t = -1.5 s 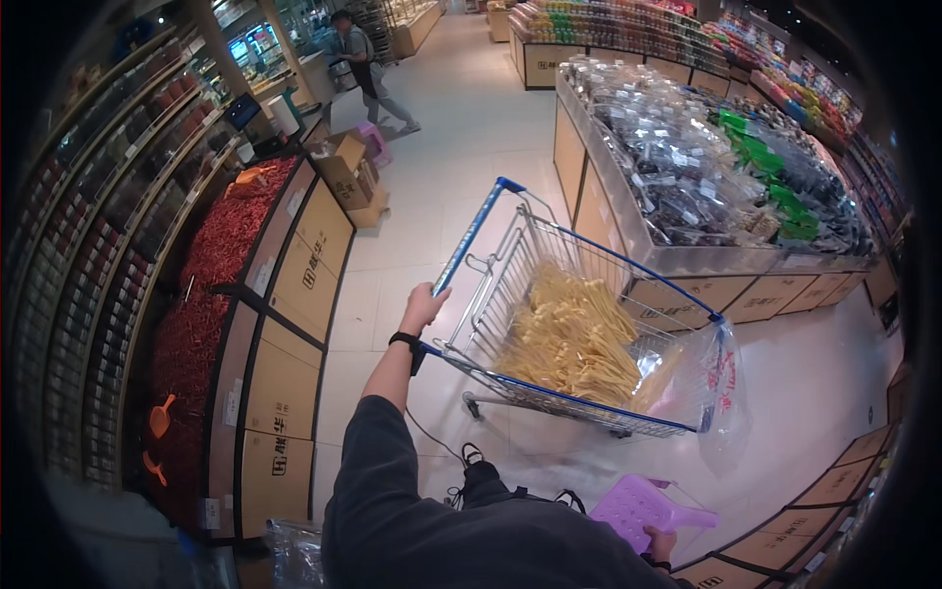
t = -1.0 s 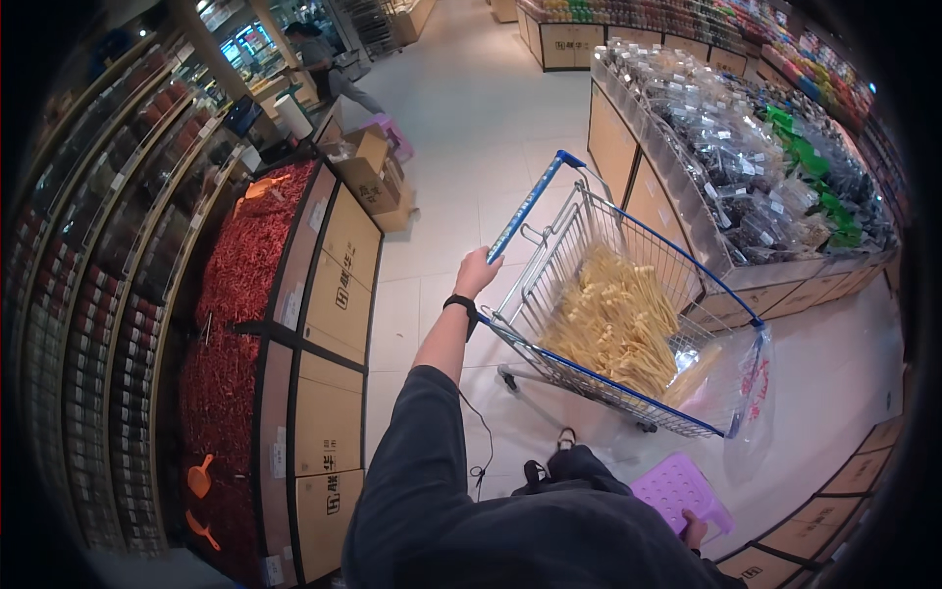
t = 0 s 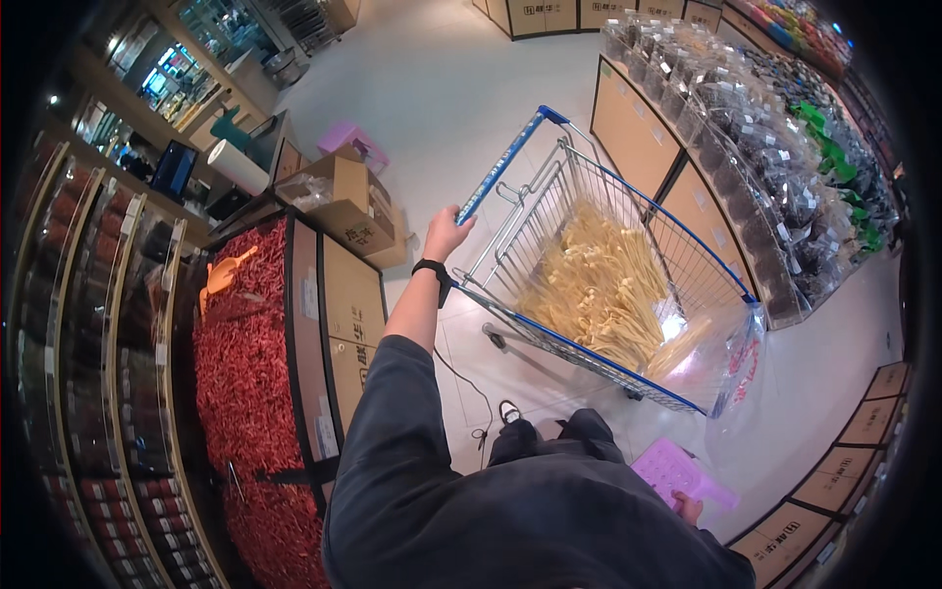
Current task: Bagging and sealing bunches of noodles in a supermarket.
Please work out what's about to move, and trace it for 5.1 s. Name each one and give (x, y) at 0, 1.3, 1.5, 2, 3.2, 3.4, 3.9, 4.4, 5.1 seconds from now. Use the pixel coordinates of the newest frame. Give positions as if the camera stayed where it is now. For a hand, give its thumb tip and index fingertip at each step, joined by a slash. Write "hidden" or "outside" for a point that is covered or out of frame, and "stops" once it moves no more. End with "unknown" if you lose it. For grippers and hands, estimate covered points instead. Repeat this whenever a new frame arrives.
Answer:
blue-trimmed wire shopping cart: (601, 272) (532, 171) (525, 162) (494, 133) (442, 86) (441, 81) (432, 78) stops
purple plastic stool: (677, 477) (607, 297) (598, 274) (562, 193) (511, 115) (513, 114) (519, 114) (514, 112) (483, 119)
left hand: (475, 214)/(460, 213) (410, 102)/(403, 105) (404, 97)/(397, 102) (383, 86)/(377, 91) (390, 72)/(390, 76) (408, 70)/(410, 75) (456, 56)/(461, 60) (409, 75)/(404, 75) (445, 59)/(441, 60)
right hand: (678, 488)/(688, 482) (629, 293)/(640, 305) (617, 269)/(631, 279) (576, 184)/(589, 189) (516, 106)/(530, 106) (517, 108)/(531, 107) (523, 109)/(536, 108) (515, 108)/(524, 107) (484, 113)/(485, 112)

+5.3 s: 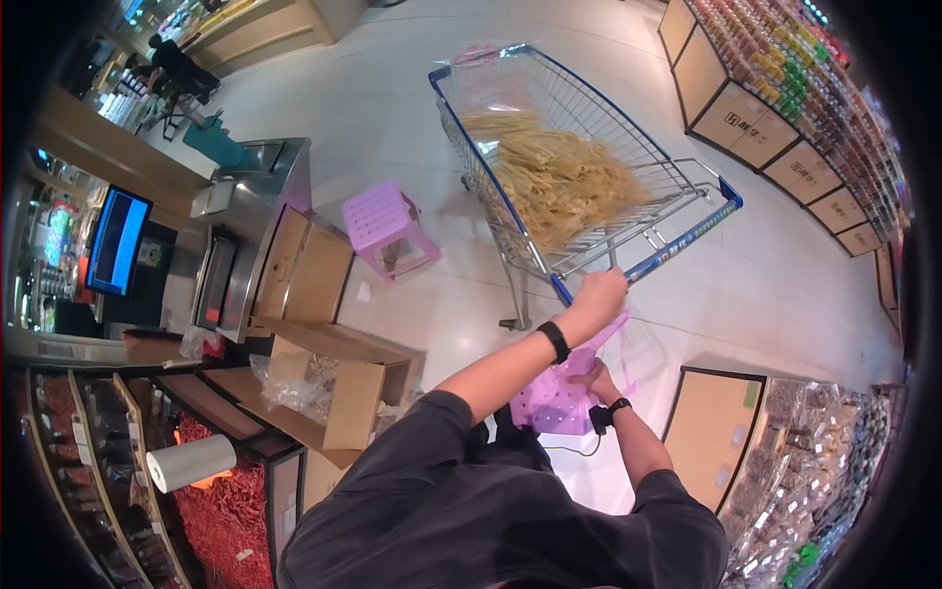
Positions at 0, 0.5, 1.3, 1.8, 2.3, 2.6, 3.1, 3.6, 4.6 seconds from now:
blue-trimmed wire shopping cart: (567, 174) (594, 171) stops
purple plastic stool: (562, 392) (505, 394) (371, 268) (352, 209) (375, 227) (371, 233) (382, 232) (404, 254) (394, 244)
left hand: (616, 291)/(610, 284) (502, 363)/(505, 347) (342, 306)/(342, 300) (331, 233)/(331, 236) (355, 238)/(352, 248) (354, 231)/(355, 238) (357, 237)/(354, 242) (383, 265)/(376, 266) (376, 251)/(370, 254)
right hand: (565, 377)/(577, 357) (538, 389)/(546, 374) (403, 253)/(414, 221) (368, 194)/(380, 183) (392, 215)/(409, 206) (382, 205)/(401, 208) (390, 211)/(408, 211) (417, 240)/(429, 234) (417, 231)/(428, 224)

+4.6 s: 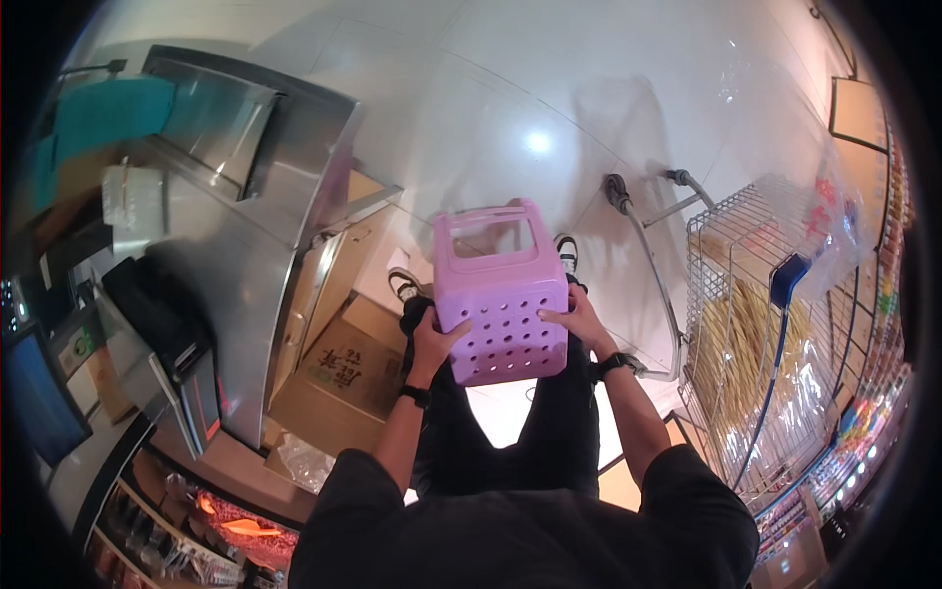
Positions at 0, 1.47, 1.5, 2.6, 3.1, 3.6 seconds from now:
purple plastic stool: (499, 297) (504, 121) (503, 127) (482, 169) stops
purple plastic stool: hidden (499, 279) (501, 279) (531, 331) stops
left hand: (474, 321)/(459, 310) (476, 311)/(460, 291) (478, 312)/(466, 291) (396, 405)/(374, 393) (361, 406)/(347, 387) (302, 443)/(311, 438)
right hand: (546, 310)/(563, 295) (576, 110)/(564, 107) (566, 112)/(556, 110) (583, 411)/(582, 418) (572, 474)/(572, 463) (746, 537)/(736, 538)

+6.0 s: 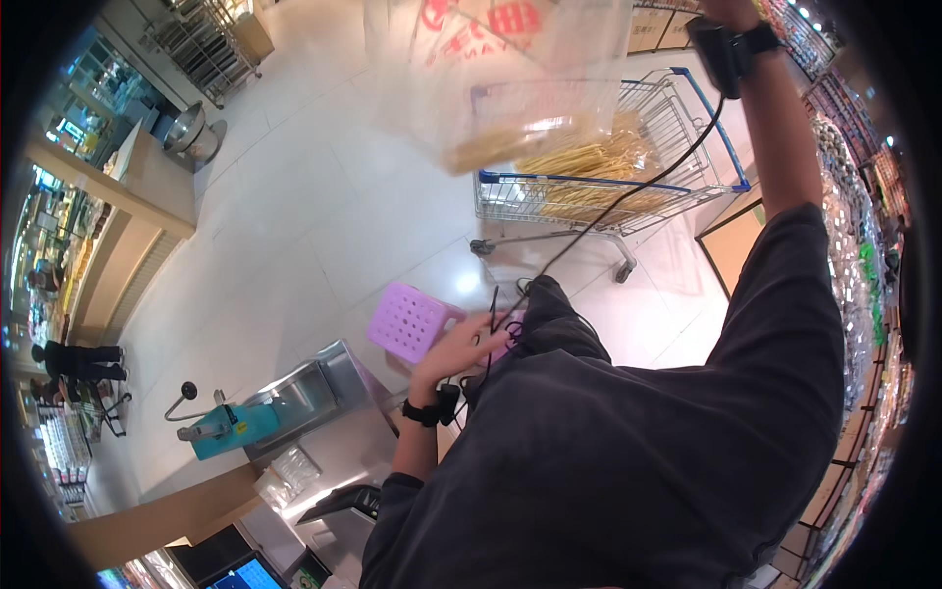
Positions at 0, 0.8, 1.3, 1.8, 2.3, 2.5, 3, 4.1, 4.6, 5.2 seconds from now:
large clear plastic bag with red print: hidden (553, 226) (515, 254) (528, 250) (521, 243) (522, 247) (530, 231) (568, 267) (542, 303) (529, 326)
bunch of yellow noodles in a clear bag: hidden hidden hidden hidden (592, 135) (589, 135) (597, 129) (558, 205) (508, 231) (495, 276)
left hand: (495, 320)/(501, 313) (447, 200)/(443, 186) (456, 258)/(448, 259) (480, 241)/(458, 230) (488, 232)/(471, 224) (489, 239)/(471, 230) (499, 215)/(478, 204) (519, 139)/(514, 166) (435, 147)/(454, 185) (416, 219)/(458, 253)

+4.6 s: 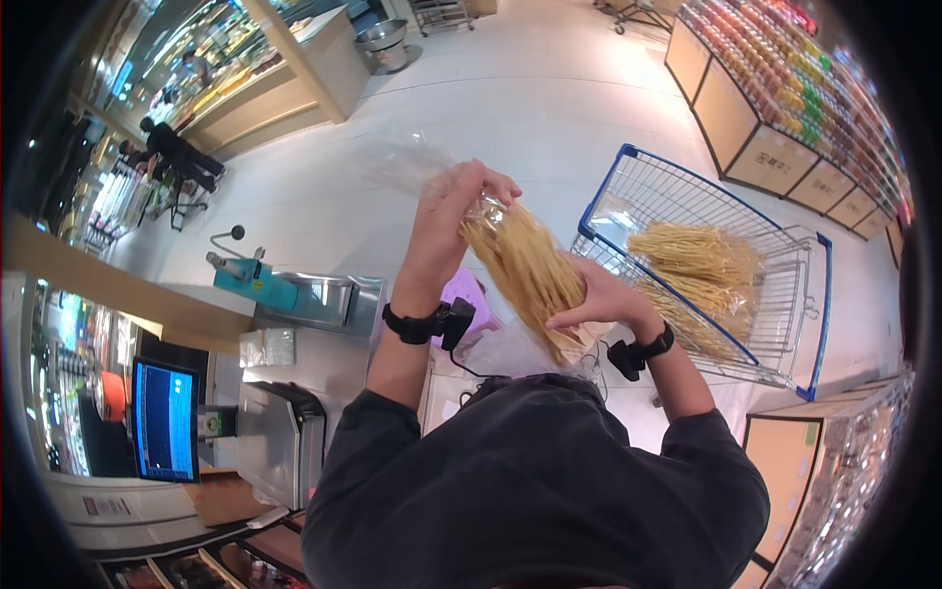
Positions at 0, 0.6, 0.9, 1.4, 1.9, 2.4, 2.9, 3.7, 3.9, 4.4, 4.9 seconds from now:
large clear plastic bag with red print: (512, 350) (492, 365) (486, 360) (457, 374) (468, 369) (483, 366) (474, 373) (472, 366) (477, 364) (509, 345) (530, 341)
bunch of yellow noodles in a clear bag: (527, 272) (496, 303) (483, 284) (490, 325) (473, 315) (457, 295) (453, 314) (442, 321) (450, 318) (444, 309) (413, 363)
left hand: (481, 160)/(483, 201) (434, 210)/(459, 259) (441, 208)/(483, 227) (430, 225)/(474, 251) (404, 249)/(447, 265) (384, 258)/(426, 257) (398, 260)/(442, 272) (385, 279)/(428, 275) (390, 267)/(437, 274) (377, 255)/(416, 268) (423, 341)/(427, 357)
right hand: (550, 327)/(535, 269) (519, 360)/(491, 287) (487, 322)/(505, 272) (501, 351)/(477, 303) (494, 345)/(471, 283) (468, 322)/(474, 276) (467, 351)/(452, 313) (467, 343)/(459, 311) (472, 349)/(463, 316) (506, 329)/(485, 289) (553, 398)/(556, 369)

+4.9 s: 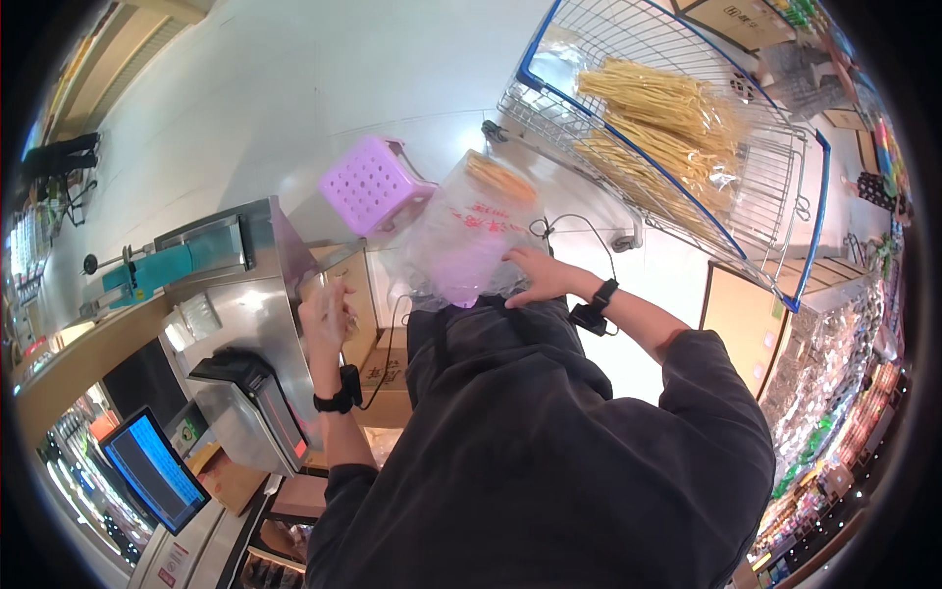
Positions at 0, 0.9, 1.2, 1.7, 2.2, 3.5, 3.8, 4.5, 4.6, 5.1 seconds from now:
large clear plastic bag with red print: (471, 228) (538, 177) (537, 175) (546, 172) (536, 176) (467, 210) stops
bunch of yellow noodles in a clear bag: (336, 302) (356, 293) (345, 289) (337, 297) (295, 322) (302, 269) (265, 291) (218, 287) (230, 295) (190, 318)
left hand: (337, 277)/(349, 291) (331, 257)/(353, 263) (310, 257)/(337, 257) (282, 277)/(313, 273) (258, 303)/(291, 298) (231, 265)/(266, 238) (161, 276)/(228, 249) (119, 269)/(182, 246) (113, 273)/(174, 249) (96, 303)/(147, 275)
right hand: (512, 292)/(508, 253) (633, 165)/(637, 168) (606, 182)/(644, 165) (645, 167)/(653, 166) (615, 195)/(662, 183) (357, 309)/(316, 214) (303, 301)/(267, 238) (242, 310)/(213, 237) (240, 301)/(217, 248) (231, 329)/(168, 245)

